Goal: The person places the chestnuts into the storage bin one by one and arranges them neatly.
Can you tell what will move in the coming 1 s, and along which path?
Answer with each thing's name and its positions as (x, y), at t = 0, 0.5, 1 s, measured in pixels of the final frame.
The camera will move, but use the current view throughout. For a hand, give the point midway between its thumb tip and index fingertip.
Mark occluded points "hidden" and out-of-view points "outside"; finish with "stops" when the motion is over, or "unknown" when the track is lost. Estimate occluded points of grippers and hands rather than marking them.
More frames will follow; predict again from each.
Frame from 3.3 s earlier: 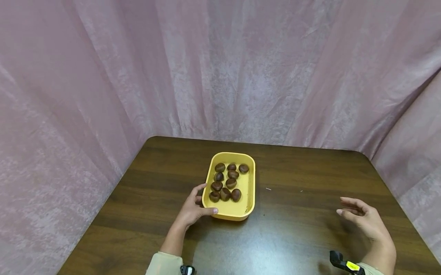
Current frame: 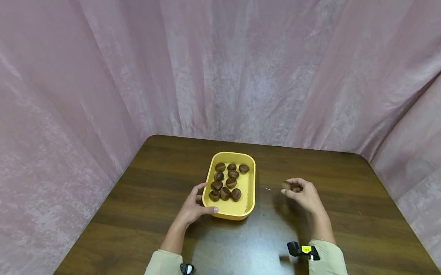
brown chestnut: (287, 186) (273, 179) (261, 175)
right hand: (282, 186) (269, 180) (259, 176)

